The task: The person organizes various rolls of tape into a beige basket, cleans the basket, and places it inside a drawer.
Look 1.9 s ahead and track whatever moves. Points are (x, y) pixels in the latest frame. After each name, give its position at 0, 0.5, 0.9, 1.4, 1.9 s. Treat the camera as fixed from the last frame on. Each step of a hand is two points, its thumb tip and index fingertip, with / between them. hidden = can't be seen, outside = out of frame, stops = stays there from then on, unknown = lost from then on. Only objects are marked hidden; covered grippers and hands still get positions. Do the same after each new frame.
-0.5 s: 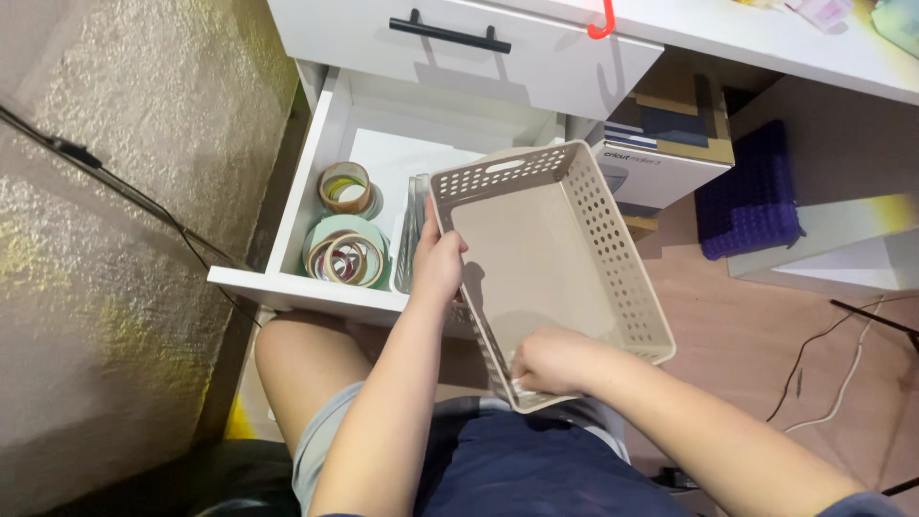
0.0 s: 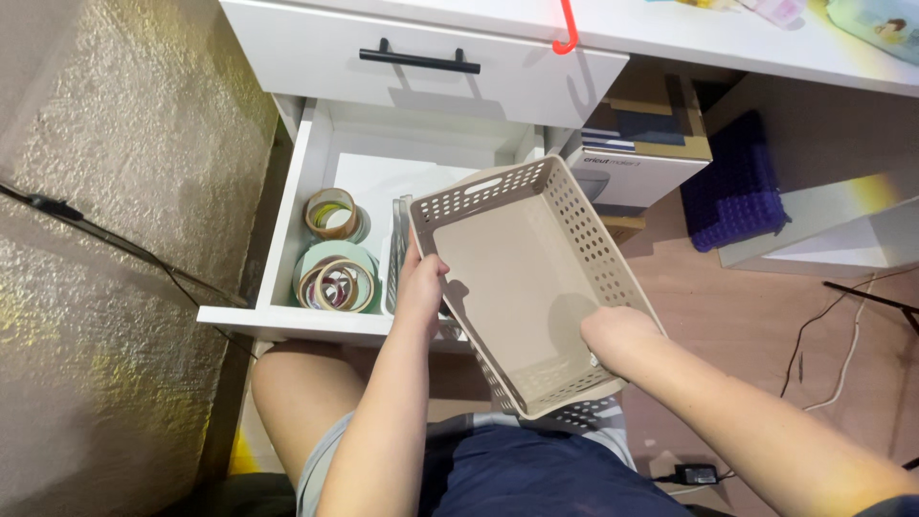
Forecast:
beige perforated basket: (534, 284) (541, 306) (556, 320) (564, 328) (571, 335)
white cleaning wipe: (593, 356) (585, 322) (554, 251) (547, 234) (479, 254)
left hand: (456, 268)/(421, 217) (468, 266)/(424, 223) (478, 294)/(445, 231) (483, 304)/(456, 237) (481, 302)/(457, 236)
right hand: (604, 349)/(602, 349) (557, 374)/(580, 324) (514, 310)/(550, 267) (522, 247)/(537, 236) (472, 296)/(460, 261)

